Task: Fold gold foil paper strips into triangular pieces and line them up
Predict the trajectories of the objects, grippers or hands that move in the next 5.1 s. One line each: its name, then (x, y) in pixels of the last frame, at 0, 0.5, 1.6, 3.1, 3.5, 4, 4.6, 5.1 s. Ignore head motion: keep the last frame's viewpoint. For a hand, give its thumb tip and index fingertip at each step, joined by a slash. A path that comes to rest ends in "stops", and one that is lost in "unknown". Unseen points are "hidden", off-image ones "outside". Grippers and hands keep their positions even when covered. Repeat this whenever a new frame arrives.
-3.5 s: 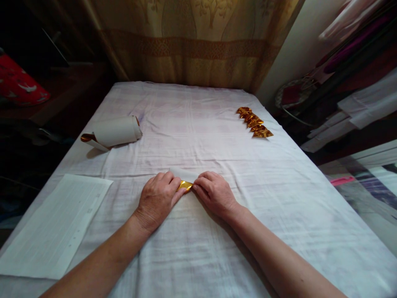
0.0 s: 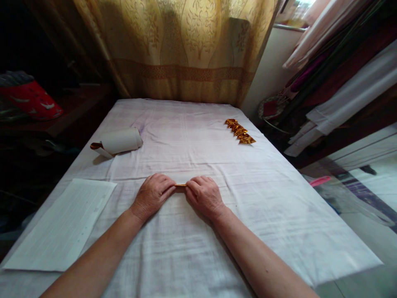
left hand: (175, 187)/(175, 188) (174, 184)/(173, 184) (172, 185)/(176, 181) (184, 201)/(186, 183) (185, 201)/(186, 184) (170, 211)/(177, 192) (171, 202)/(174, 193) (179, 192)/(182, 190)
right hand: (187, 187)/(187, 190) (190, 181)/(190, 182) (182, 187)/(180, 175) (196, 203)/(193, 185) (183, 195)/(183, 178) (184, 195)/(183, 178) (199, 199)/(196, 184) (198, 197)/(194, 185)

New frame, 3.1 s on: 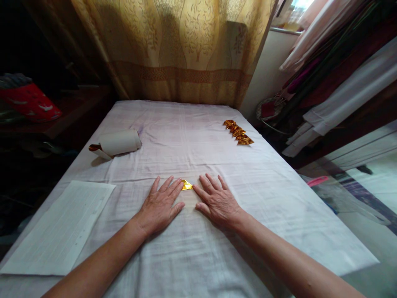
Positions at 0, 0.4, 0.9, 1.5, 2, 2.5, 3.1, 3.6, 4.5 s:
gold foil paper strip with white backing: (186, 185) (183, 185) (180, 186) (182, 186) (187, 189) (186, 192) (182, 189) (176, 189) (177, 193)
left hand: (182, 203)/(185, 184) (183, 203)/(184, 185) (169, 213)/(175, 193) (170, 204)/(173, 195) (178, 193)/(181, 192) (183, 199)/(190, 192) (177, 198)/(183, 195) (165, 191)/(171, 192) (174, 203)/(175, 206)
right hand: (195, 204)/(192, 186) (182, 196)/(181, 179) (183, 197)/(182, 179) (198, 201)/(194, 185) (197, 198)/(193, 186) (189, 198)/(186, 192) (191, 196)/(189, 196) (187, 197)/(181, 191) (180, 202)/(181, 204)

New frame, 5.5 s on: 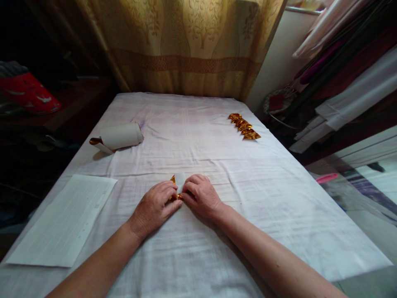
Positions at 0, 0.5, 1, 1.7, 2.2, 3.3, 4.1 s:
left hand: (180, 200)/(176, 202) (180, 201)/(176, 202) (182, 201)/(176, 202) (180, 201)/(177, 201) (172, 201)/(179, 198) (171, 197)/(179, 200) (175, 208)/(180, 200)
right hand: (180, 194)/(183, 195) (180, 194)/(183, 194) (179, 197)/(183, 195) (186, 186)/(182, 189) (191, 184)/(185, 178) (189, 191)/(184, 194) (188, 197)/(184, 196)

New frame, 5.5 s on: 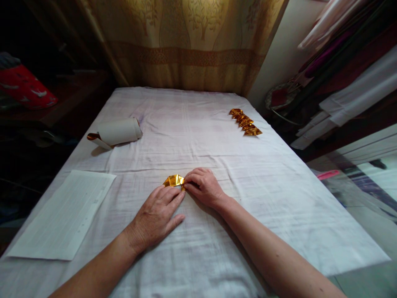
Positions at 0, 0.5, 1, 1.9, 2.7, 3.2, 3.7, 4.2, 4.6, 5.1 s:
left hand: (182, 213)/(186, 194) (182, 214)/(186, 194) (184, 213)/(187, 195) (162, 194)/(164, 191) (168, 196)/(165, 191) (170, 194)/(167, 190) (170, 194)/(168, 189) (169, 193)/(170, 189) (167, 190)/(168, 188) (172, 192)/(173, 189)
right hand: (184, 185)/(183, 185) (183, 187)/(183, 185) (183, 184)/(181, 185) (184, 192)/(181, 190) (178, 196)/(181, 189) (176, 196)/(181, 188) (177, 193)/(180, 189) (182, 187)/(187, 191) (183, 189)/(184, 187) (190, 189)/(188, 185)

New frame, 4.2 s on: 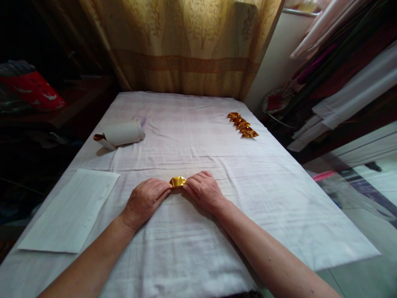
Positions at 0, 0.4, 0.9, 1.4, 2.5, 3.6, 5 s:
gold foil paper strip with white backing: (177, 182) (178, 182) (181, 188) (181, 188) (181, 187) (182, 186) (193, 176)
left hand: (170, 190)/(172, 187) (169, 188)/(170, 186) (174, 190)/(174, 188) (173, 189)/(175, 186) (174, 190)/(177, 187) (173, 210)/(177, 191) (192, 196)/(193, 177)
right hand: (183, 186)/(188, 189) (184, 187)/(185, 186) (190, 187)/(189, 184) (190, 184)/(190, 185) (184, 202)/(182, 181) (184, 201)/(185, 179) (194, 193)/(193, 173)

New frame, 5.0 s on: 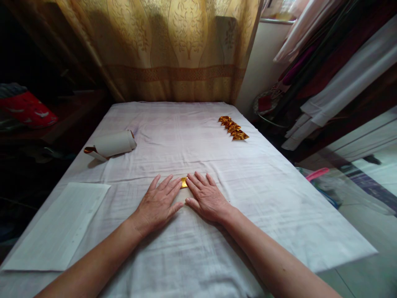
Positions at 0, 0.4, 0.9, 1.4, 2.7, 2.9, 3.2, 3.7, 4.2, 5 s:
gold foil paper strip with white backing: (184, 182) (184, 183) (186, 183) (186, 184) (176, 167) stops
left hand: (182, 203)/(183, 183) (183, 205)/(184, 184) (184, 204)/(184, 185) (180, 198)/(184, 184) (168, 167)/(169, 167) (166, 166)/(168, 167) (165, 164)/(166, 165) (165, 165)/(164, 169) (164, 164)/(163, 169) (167, 167)/(166, 172)
right hand: (185, 200)/(184, 180) (184, 198)/(186, 178) (189, 197)/(189, 179) (193, 190)/(191, 184) (185, 164)/(182, 166) (184, 164)/(180, 165) (182, 164)/(178, 163) (183, 162)/(178, 162) (183, 163)/(181, 165) (183, 161)/(181, 167)

